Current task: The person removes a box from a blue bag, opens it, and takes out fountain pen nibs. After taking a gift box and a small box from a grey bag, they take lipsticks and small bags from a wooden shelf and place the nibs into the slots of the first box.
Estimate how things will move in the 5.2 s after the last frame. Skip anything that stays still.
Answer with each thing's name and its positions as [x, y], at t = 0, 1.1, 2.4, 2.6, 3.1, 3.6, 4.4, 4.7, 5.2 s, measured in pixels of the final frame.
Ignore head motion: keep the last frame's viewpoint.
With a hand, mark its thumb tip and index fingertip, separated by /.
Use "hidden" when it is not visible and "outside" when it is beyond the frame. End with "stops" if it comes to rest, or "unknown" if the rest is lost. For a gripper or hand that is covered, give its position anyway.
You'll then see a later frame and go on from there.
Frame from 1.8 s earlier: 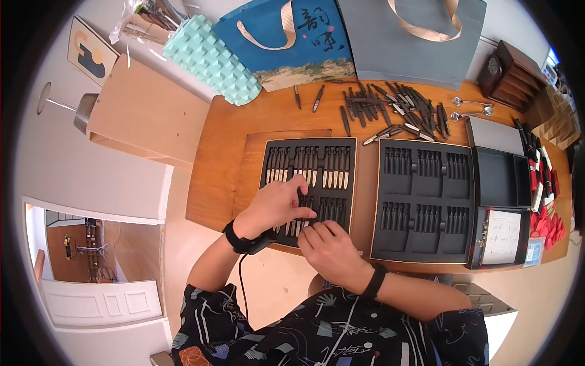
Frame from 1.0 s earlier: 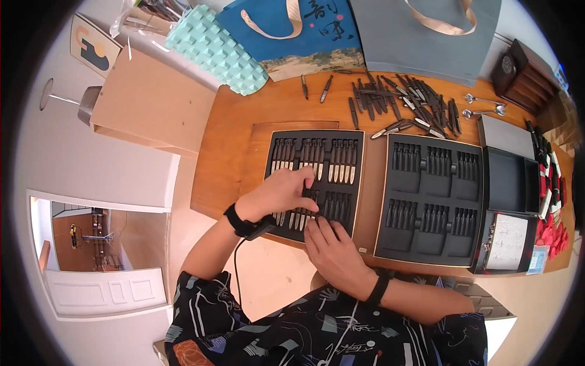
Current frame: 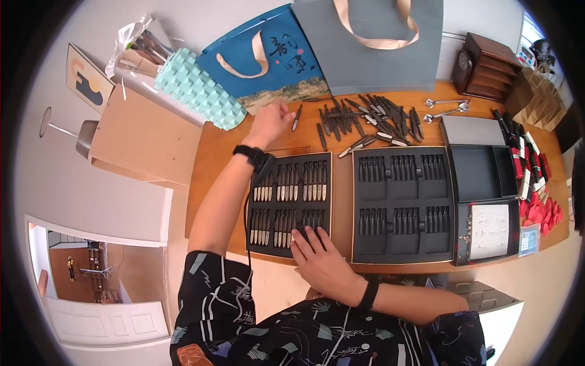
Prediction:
black and silver pen nib: [282, 114] [299, 235] [304, 233] stops
black and silver pen nib: [297, 117] [297, 117] [297, 117] [297, 117] [287, 110] [298, 225] [289, 230] [294, 227] [301, 230]
left hand: [295, 118]/[284, 113] [303, 231]/[303, 209] [303, 221]/[293, 197] [301, 218]/[290, 196] [284, 122]/[272, 125] [298, 233]/[306, 226] [304, 222]/[289, 210] [304, 221]/[291, 207] [304, 217]/[291, 203]
right hand: [299, 267]/[297, 241] [305, 258]/[300, 245] [306, 262]/[304, 247] [309, 263]/[306, 247] [309, 264]/[306, 248] [325, 258]/[308, 239] [304, 252]/[302, 236] [302, 253]/[303, 237] [300, 263]/[306, 241]

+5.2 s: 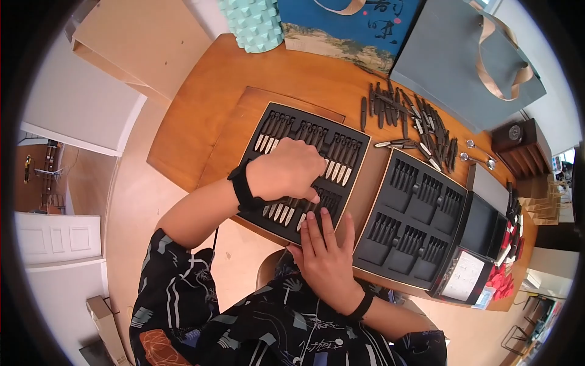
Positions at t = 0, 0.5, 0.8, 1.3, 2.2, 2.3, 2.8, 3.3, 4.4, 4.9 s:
black and silver pen nib: [364, 113] [363, 112] [369, 108] [343, 209] [315, 219] stops
black and silver pen nib: hidden hidden hidden hidden [371, 101] [371, 101] [371, 101] [373, 100] [323, 226] [325, 223]
left hand: [314, 196]/[305, 173] [369, 105]/[355, 96] [375, 109]/[367, 106] [332, 215]/[334, 202] [320, 209]/[308, 183] [320, 209]/[310, 182] [321, 208]/[312, 181] [375, 98]/[360, 95] [331, 213]/[316, 224] [329, 209]/[305, 199]
right hand: [292, 248]/[307, 224] [294, 256]/[305, 232] [335, 240]/[346, 220] [345, 221]/[350, 212] [314, 246]/[309, 235] [313, 246]/[309, 234] [303, 248]/[312, 233] [306, 254]/[313, 238] [324, 251]/[321, 237] [320, 249]/[319, 233]

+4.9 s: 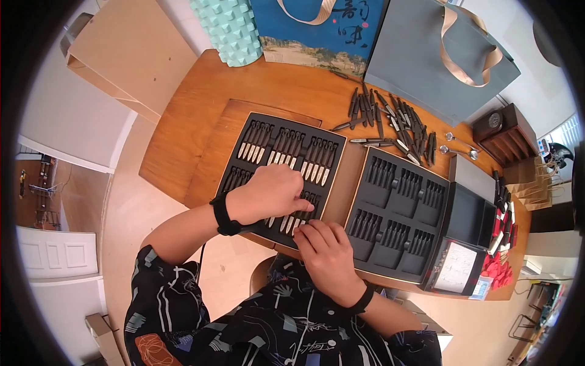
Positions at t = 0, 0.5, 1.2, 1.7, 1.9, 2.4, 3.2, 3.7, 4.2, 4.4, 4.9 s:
black and silver pen nib: [345, 125] [345, 125] [349, 119] [331, 231] [322, 224] [304, 225] [310, 221] [308, 217] [308, 221] stops
left hand: [310, 209]/[286, 200] [310, 210]/[286, 194] [353, 130]/[345, 119] [321, 241]/[317, 228] [306, 232]/[311, 216] [291, 229]/[315, 206] [295, 236]/[318, 213] [292, 241]/[316, 213] [302, 238]/[320, 206] [343, 196]/[355, 165] [358, 138]/[358, 131]
right hand: [303, 247]/[301, 231] [295, 253]/[303, 236] [327, 257]/[337, 238] [343, 241]/[349, 229] [333, 238]/[337, 226] [315, 243]/[313, 226] [313, 251]/[315, 234] [309, 257]/[314, 239] [313, 262]/[317, 237] [354, 256]/[363, 231] [382, 249]/[395, 225]

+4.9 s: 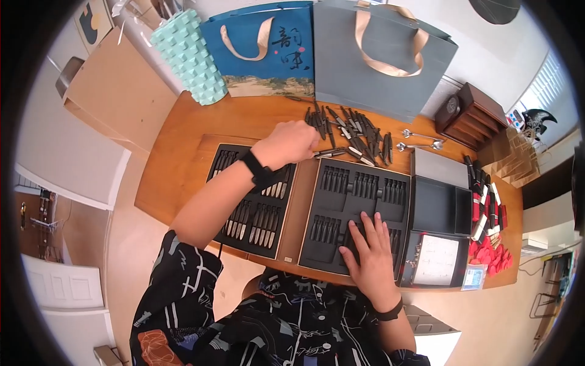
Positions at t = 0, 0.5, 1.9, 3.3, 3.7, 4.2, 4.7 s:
black and silver pen nib: [315, 153] [324, 140] [335, 175] [320, 184] [319, 185] stops
left hand: [310, 152]/[309, 146] [305, 141]/[307, 139] [316, 159]/[324, 150] [325, 174]/[326, 158] stops
right hand: [343, 249]/[352, 225] [345, 248]/[353, 224] [341, 181]/[339, 171] [321, 207]/[321, 196] [317, 210]/[319, 200] [315, 216]/[318, 202] [323, 204]/[326, 189]

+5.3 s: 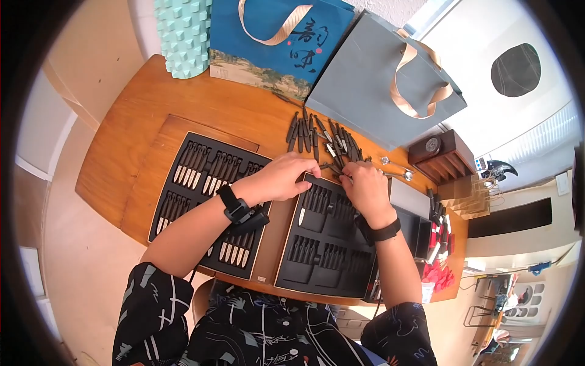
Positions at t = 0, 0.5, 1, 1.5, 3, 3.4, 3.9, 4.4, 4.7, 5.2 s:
black and silver pen nib: [341, 172] [351, 193] [325, 193] [311, 202] [308, 210] stops
black and silver pen nib: [283, 97] [283, 97] [283, 97] [283, 97] [283, 97] [283, 97] [283, 97] [286, 96] [275, 96] [339, 148]
right hand: [344, 177]/[347, 172] [358, 200]/[358, 191] [332, 198]/[335, 192] [313, 219]/[316, 205] [302, 237]/[308, 220] [296, 240]/[308, 222] [353, 193]/[355, 189] [300, 112]/[301, 110] [287, 104]/[286, 103] [341, 151]/[349, 146]

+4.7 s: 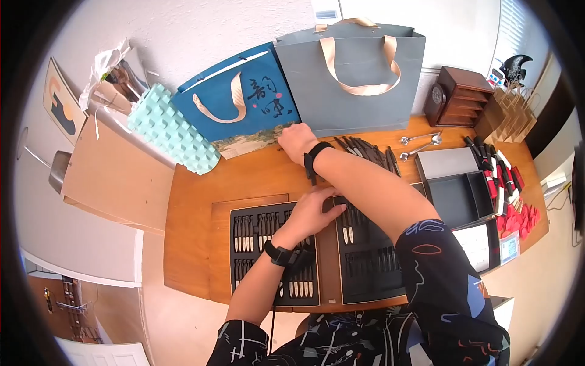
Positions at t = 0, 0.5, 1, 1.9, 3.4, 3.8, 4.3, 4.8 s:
black and silver pen nib: [281, 146] [333, 167] [376, 206] [351, 225] stops
black and silver pen nib: hidden hidden [364, 180] [364, 180] [364, 180] [362, 179] [354, 162] [358, 207]
right hand: [291, 148]/[291, 147] [332, 170]/[336, 162] [387, 213]/[383, 203] [359, 241]/[352, 230] [355, 252]/[354, 239] [365, 181]/[369, 178] [358, 166]/[357, 161] [362, 209]/[355, 202]

